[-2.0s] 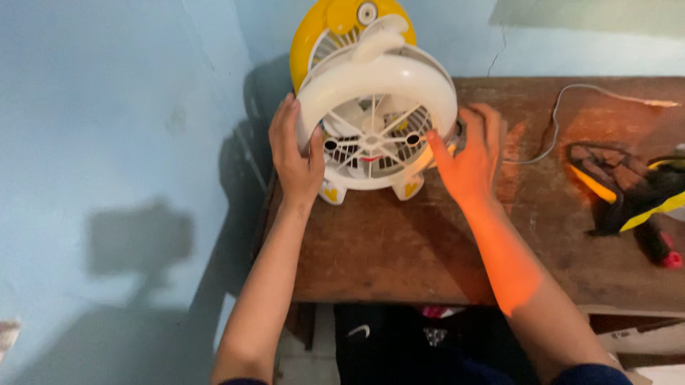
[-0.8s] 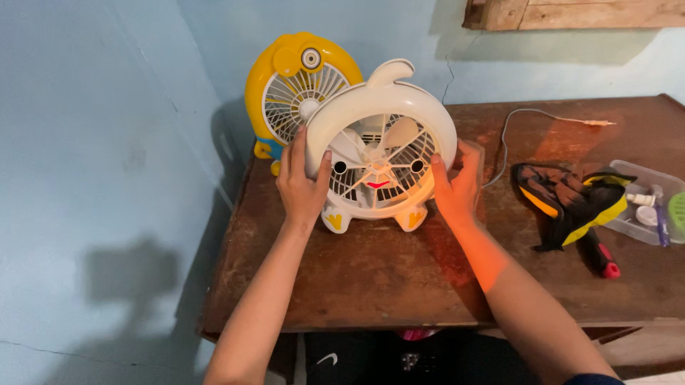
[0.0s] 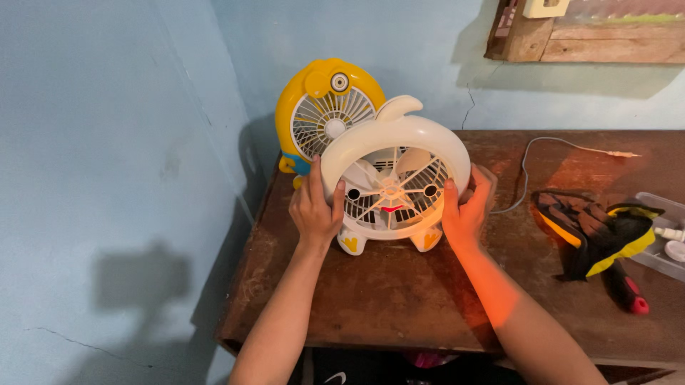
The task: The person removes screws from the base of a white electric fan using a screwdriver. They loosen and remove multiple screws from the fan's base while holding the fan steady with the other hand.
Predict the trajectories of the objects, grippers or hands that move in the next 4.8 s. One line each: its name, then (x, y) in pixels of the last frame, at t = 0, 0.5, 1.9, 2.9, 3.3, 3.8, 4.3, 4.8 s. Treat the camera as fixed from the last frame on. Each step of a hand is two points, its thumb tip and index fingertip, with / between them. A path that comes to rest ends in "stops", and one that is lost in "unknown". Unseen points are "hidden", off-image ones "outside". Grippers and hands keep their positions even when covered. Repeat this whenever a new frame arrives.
white electric fan: (394, 176) (395, 179) (446, 174) (444, 177) (448, 178) (451, 180) (448, 176) (463, 165)
left hand: (342, 180)/(315, 155) (341, 183)/(318, 158) (374, 200)/(371, 183) (400, 238)/(400, 218) (401, 239)/(399, 222) (395, 234)/(392, 221) (400, 211)/(384, 184) (483, 232)/(446, 164)
right hand: (448, 183)/(468, 165) (447, 184)/(467, 170) (500, 186)/(515, 170) (498, 229)/(494, 213) (480, 248)/(473, 222) (514, 222)/(510, 205) (484, 238)/(493, 222) (444, 251)/(462, 230)

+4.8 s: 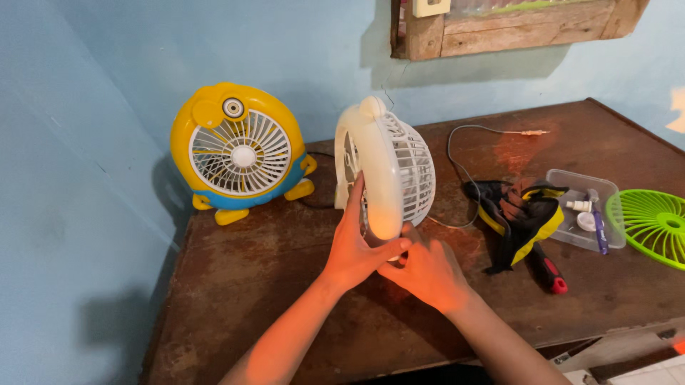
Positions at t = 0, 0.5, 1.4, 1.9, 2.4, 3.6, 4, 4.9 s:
white electric fan: (383, 169) (386, 160) (386, 163) (390, 166) (387, 155) (380, 162) stops
red and black screwdriver: (547, 271) (547, 271) (547, 271) (547, 271) (547, 271) (547, 271) (547, 271) (570, 249)
black and yellow cloth: (517, 217) (517, 217) (517, 217) (517, 217) (517, 217) (492, 218) (480, 234) (512, 209)
left hand: (407, 243)/(363, 173) (376, 218)/(348, 159) (390, 181)/(366, 122) (373, 205)/(356, 151) (366, 219)/(334, 164) (476, 260)/(488, 242) (486, 246)/(501, 238) (531, 223)/(542, 213)
right hand: (381, 261)/(396, 235) (421, 189)/(437, 163) (398, 153)/(402, 116) (411, 173)/(427, 136) (397, 208)/(439, 155) (505, 251)/(506, 236) (578, 271)/(578, 262) (556, 271)/(569, 256)

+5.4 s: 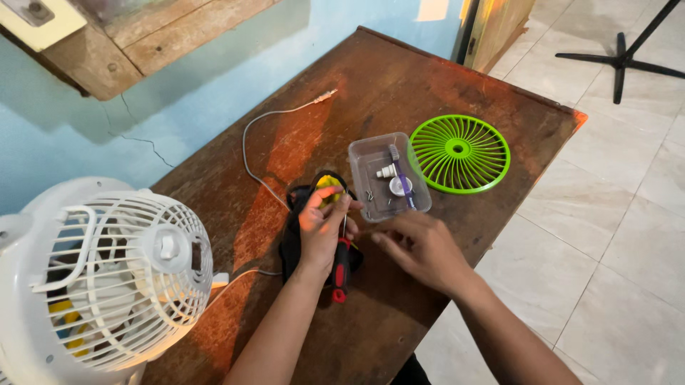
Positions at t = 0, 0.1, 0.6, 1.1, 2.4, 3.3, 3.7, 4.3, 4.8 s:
red and black screwdriver: (341, 257) (343, 256) (345, 251) (317, 283) outside outside outside outside outside
small metal screw: hidden hidden hidden (344, 209) (182, 350) (180, 360) (87, 367) outside (82, 375)
left hand: (345, 197)/(344, 190) (347, 197)/(348, 195) (352, 205)/(355, 192) (337, 227)/(342, 209) outside/(171, 367) (170, 384)/(176, 356) outside/(92, 364) outside outside/(90, 367)
right hand: (378, 240)/(377, 228) (393, 212)/(390, 206) (390, 189)/(390, 192) (352, 206)/(345, 201) (192, 338)/(187, 333) (185, 347)/(180, 325) (171, 379)/(174, 351) (188, 381)/(175, 384) (185, 361)/(191, 362)

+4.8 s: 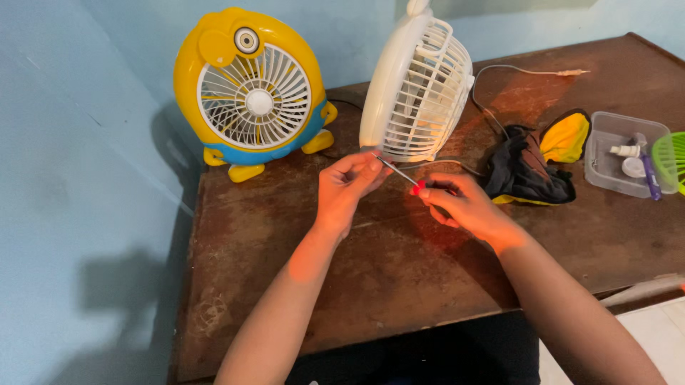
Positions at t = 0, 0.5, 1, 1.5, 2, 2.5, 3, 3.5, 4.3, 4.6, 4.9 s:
red and black screwdriver: (420, 189) (438, 190) (437, 186) (432, 179) (439, 180) (438, 184) (435, 175) (439, 181) (446, 181) stops
small metal screw: (378, 157) (383, 171) hidden hidden hidden hidden hidden hidden hidden hidden hidden
left hand: (374, 165)/(379, 157) (374, 176)/(362, 154) (375, 178)/(367, 164) (381, 180)/(367, 169) (382, 180)/(370, 174) (375, 179)/(377, 172) (382, 178)/(369, 174) (389, 189)/(371, 180) (384, 186)/(374, 177) (387, 187)/(379, 178) (385, 186)/(366, 156)
right hand: (424, 195)/(419, 201) (439, 193)/(439, 195) (435, 191)/(439, 188) (434, 192)/(435, 177) (445, 189)/(451, 171) (440, 189)/(441, 192) (440, 182)/(440, 170) (442, 192)/(445, 171) (467, 198)/(455, 177) (464, 167)/(452, 171) (468, 197)/(460, 176)

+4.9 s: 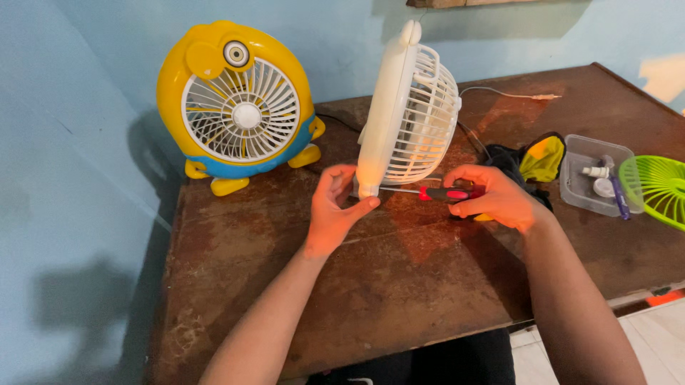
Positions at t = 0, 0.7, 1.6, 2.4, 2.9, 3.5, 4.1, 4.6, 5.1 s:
left hand: (376, 201)/(358, 170) (373, 199)/(359, 183) (379, 197)/(355, 191) (381, 198)/(358, 190) (380, 202)/(361, 195) (380, 200)/(364, 192) (379, 201)/(363, 197) (383, 200)/(358, 197) (381, 197)/(357, 185)
right hand: (455, 212)/(447, 192) (455, 190)/(447, 192) (460, 185)/(444, 188) (446, 200)/(437, 192) (455, 184)/(438, 187) (453, 183)/(435, 184) (455, 183)/(442, 184) (456, 213)/(449, 195) (457, 184)/(444, 190)

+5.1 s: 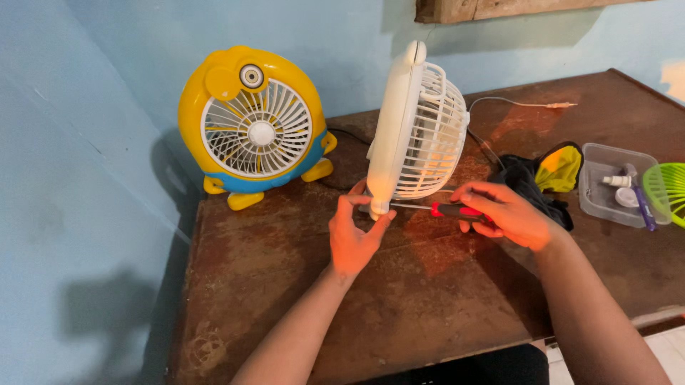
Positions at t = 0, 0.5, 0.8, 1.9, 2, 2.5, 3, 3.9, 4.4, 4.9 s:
left hand: (390, 210)/(366, 199) (390, 211)/(368, 210) (391, 218)/(368, 179) (388, 216)/(366, 178) (380, 220)/(369, 176) (375, 215)/(367, 179) (373, 216)/(367, 181) (373, 212)/(368, 183) (387, 210)/(365, 212) (385, 210)/(361, 207)
right hand: (467, 196)/(454, 202) (471, 200)/(447, 199) (460, 227)/(455, 211) (452, 201)/(444, 207) (456, 222)/(453, 203) (466, 190)/(442, 198) (467, 211)/(447, 202) (466, 193)/(445, 197) (458, 222)/(453, 206) (455, 229)/(457, 211)

